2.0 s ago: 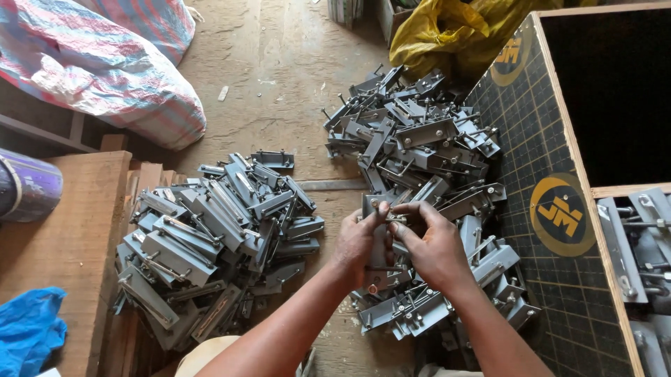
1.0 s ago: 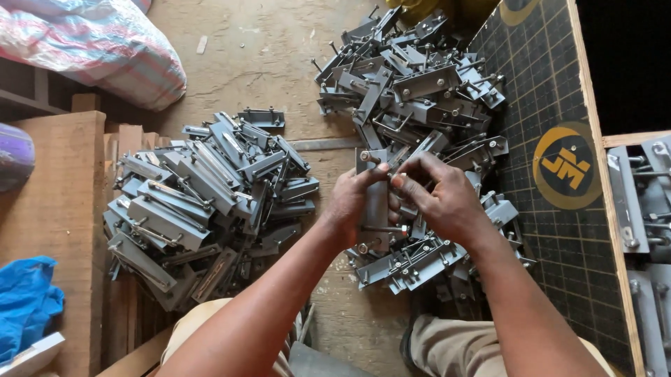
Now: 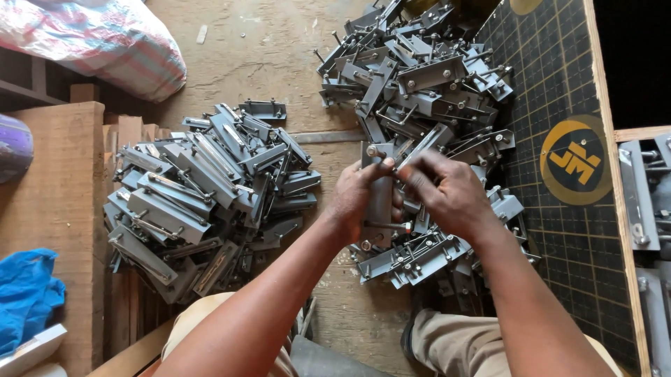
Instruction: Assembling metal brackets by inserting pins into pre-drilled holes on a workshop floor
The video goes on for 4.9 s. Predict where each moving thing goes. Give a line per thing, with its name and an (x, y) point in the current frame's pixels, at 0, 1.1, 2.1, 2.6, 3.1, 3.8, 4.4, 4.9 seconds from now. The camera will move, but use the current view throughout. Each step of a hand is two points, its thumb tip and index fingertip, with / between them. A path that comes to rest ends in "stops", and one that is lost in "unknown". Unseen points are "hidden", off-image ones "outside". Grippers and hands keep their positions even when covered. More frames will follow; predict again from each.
gray metal angle bracket with bolts: (377, 197) (379, 197) (360, 183) (361, 183) (359, 181) (361, 183) stops
left hand: (393, 160)/(393, 171) (395, 162)/(391, 170) (362, 146)/(360, 155) stops
right hand: (401, 169)/(405, 186) (406, 161)/(410, 199) (385, 206)/(394, 205) (384, 179)/(404, 221) (386, 208)/(398, 206) (387, 207)/(398, 206) (386, 196)/(402, 219) (383, 203)/(395, 210)

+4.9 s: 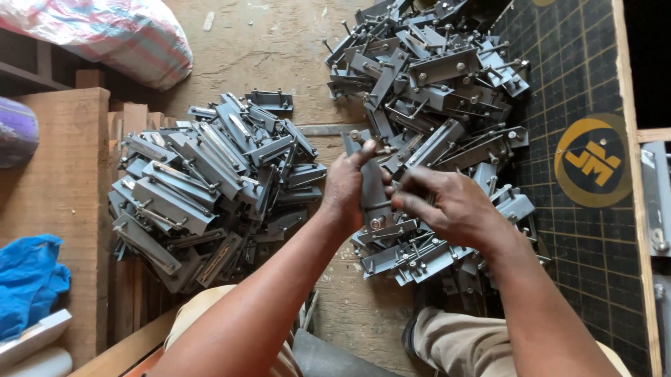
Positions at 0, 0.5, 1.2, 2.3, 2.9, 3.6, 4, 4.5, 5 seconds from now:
gray metal angle bracket with bolts: (370, 181) (380, 174) (387, 173) (389, 173) (384, 171) (340, 176) stops
left hand: (372, 144)/(369, 152) (392, 177)/(375, 167) (394, 185)/(378, 169) (399, 183)/(381, 171) (394, 179)/(378, 168) (352, 159)/(345, 165) (348, 164)/(340, 165) (357, 165)/(347, 171) (348, 164)/(343, 169)
right hand: (392, 198)/(403, 205) (405, 171)/(416, 151) (413, 156)/(426, 183) (406, 164)/(418, 172) (422, 143)/(404, 183) (371, 204)/(397, 224) (373, 202)/(398, 223) (374, 202)/(395, 218) (374, 194)/(394, 216)

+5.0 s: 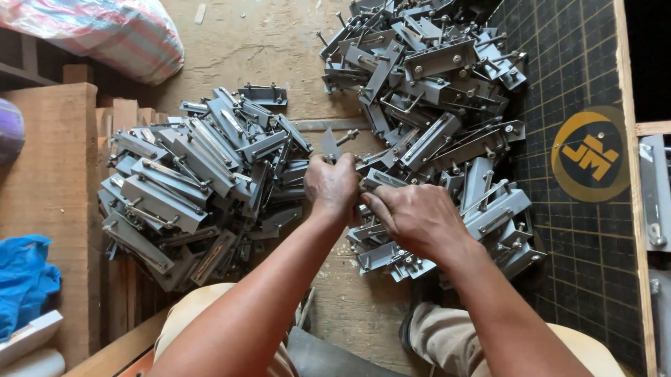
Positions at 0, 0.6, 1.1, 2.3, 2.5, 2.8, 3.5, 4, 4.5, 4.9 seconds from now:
gray metal angle bracket with bolts: (341, 173) (327, 162) (329, 162) (347, 153) (345, 159) (351, 153) (434, 159) (433, 201) (436, 196) (439, 193)
left hand: (344, 161)/(339, 167) (334, 143)/(320, 144) (340, 139)/(327, 144) (325, 119)/(342, 128) (321, 130)/(345, 131) (318, 137)/(345, 138) (388, 150)/(393, 173) (415, 158)/(403, 173) (391, 134)/(399, 190) (409, 144)/(409, 181)
right hand: (370, 193)/(391, 215) (366, 189)/(379, 208) (363, 193)/(374, 202) (378, 171)/(371, 203) (384, 168)/(376, 199) (389, 170)/(387, 157) (499, 128)/(469, 118) (466, 139)/(432, 162) (462, 138)/(425, 166) (469, 134)/(434, 162)

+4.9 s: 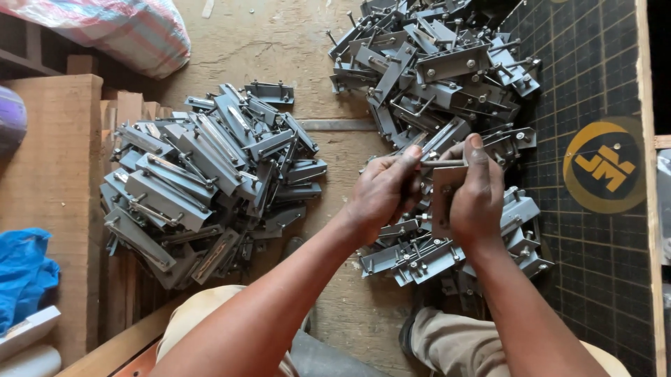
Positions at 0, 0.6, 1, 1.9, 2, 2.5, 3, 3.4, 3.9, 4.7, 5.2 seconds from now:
gray metal angle bracket with bolts: (446, 196) (441, 196) (443, 197) (446, 196) (436, 198) (444, 197) (433, 201) (444, 199) stops
left hand: (418, 145)/(415, 182) (405, 141)/(405, 178) (416, 144)/(407, 186) (421, 153)/(427, 168) (409, 144)/(411, 189) (416, 155)/(415, 147) (401, 143)/(400, 185) (419, 160)/(423, 149) (395, 138)/(399, 176) (409, 157)/(423, 148) (410, 156)/(418, 157)
right hand: (478, 137)/(440, 164) (472, 140)/(433, 168) (483, 141)/(443, 167) (478, 138)/(436, 164) (467, 140)/(423, 168) (477, 135)/(437, 163) (458, 138)/(421, 167) (475, 136)/(436, 162) (477, 135)/(437, 160) (476, 131)/(434, 159) (471, 138)/(434, 162)

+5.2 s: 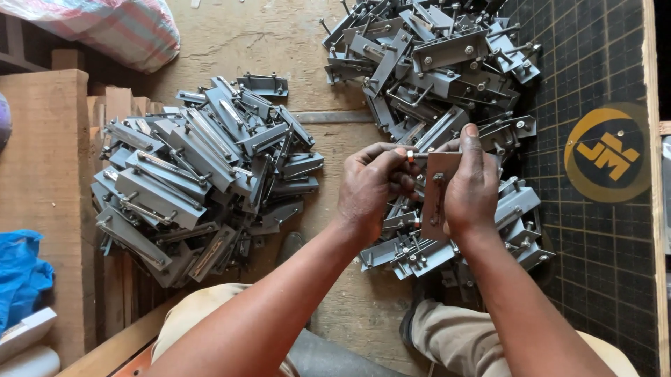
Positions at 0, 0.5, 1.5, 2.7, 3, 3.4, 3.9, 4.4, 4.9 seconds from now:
left hand: (406, 148)/(415, 149) (393, 155)/(403, 155) (423, 155)/(419, 148) (428, 142)/(419, 156) (403, 149)/(406, 165) (385, 167)/(397, 148) (410, 158)/(414, 143) (416, 151)/(418, 147) (410, 154)/(413, 152)
right hand: (468, 128)/(431, 154) (463, 126)/(423, 159) (468, 128)/(430, 155) (488, 127)/(449, 150) (474, 131)/(432, 158) (485, 126)/(445, 154) (475, 126)/(439, 153) (478, 127)/(440, 154) (468, 127)/(433, 157)

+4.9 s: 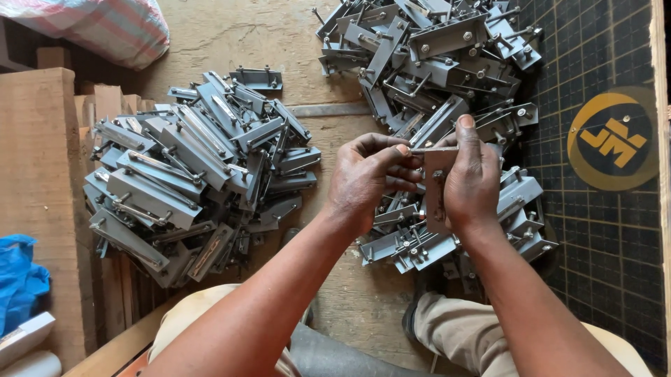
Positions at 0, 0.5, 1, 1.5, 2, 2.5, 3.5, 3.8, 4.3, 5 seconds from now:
left hand: (408, 147)/(410, 145) (409, 147)/(414, 148) (412, 154)/(419, 138) (402, 130)/(415, 166) (413, 139)/(416, 158) (423, 158)/(430, 140) (425, 153)/(427, 149) (418, 138)/(420, 162) (411, 136)/(415, 167) (418, 149)/(406, 164)

